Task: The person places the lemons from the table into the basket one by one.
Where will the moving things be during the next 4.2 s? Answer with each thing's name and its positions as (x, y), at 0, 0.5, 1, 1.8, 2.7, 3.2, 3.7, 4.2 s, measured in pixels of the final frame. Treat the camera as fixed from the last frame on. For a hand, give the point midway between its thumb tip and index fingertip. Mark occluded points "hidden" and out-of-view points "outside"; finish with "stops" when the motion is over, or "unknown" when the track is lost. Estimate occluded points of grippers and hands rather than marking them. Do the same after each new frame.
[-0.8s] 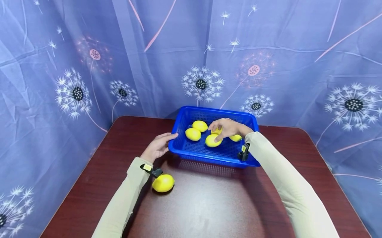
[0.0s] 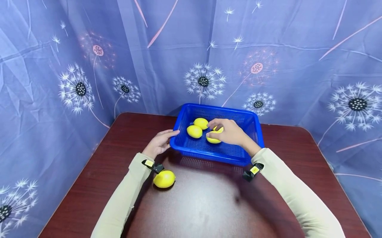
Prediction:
yellow lemon: (164, 179) (164, 179) (164, 179) (164, 179) (165, 180) (167, 180) (173, 181) (179, 179)
right hand: (209, 131) (198, 146) (180, 166) (168, 179) (165, 181) (165, 182) (171, 183) (178, 181)

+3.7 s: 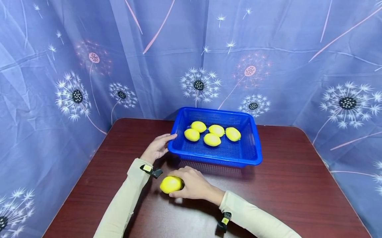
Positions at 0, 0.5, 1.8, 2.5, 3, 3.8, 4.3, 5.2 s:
yellow lemon: (171, 184) (178, 182) (202, 147) (219, 134) (227, 131) (228, 138) (229, 147) (229, 147)
right hand: (170, 186) (177, 184) (202, 148) (219, 134) (227, 132) (230, 139) (228, 132) (235, 129)

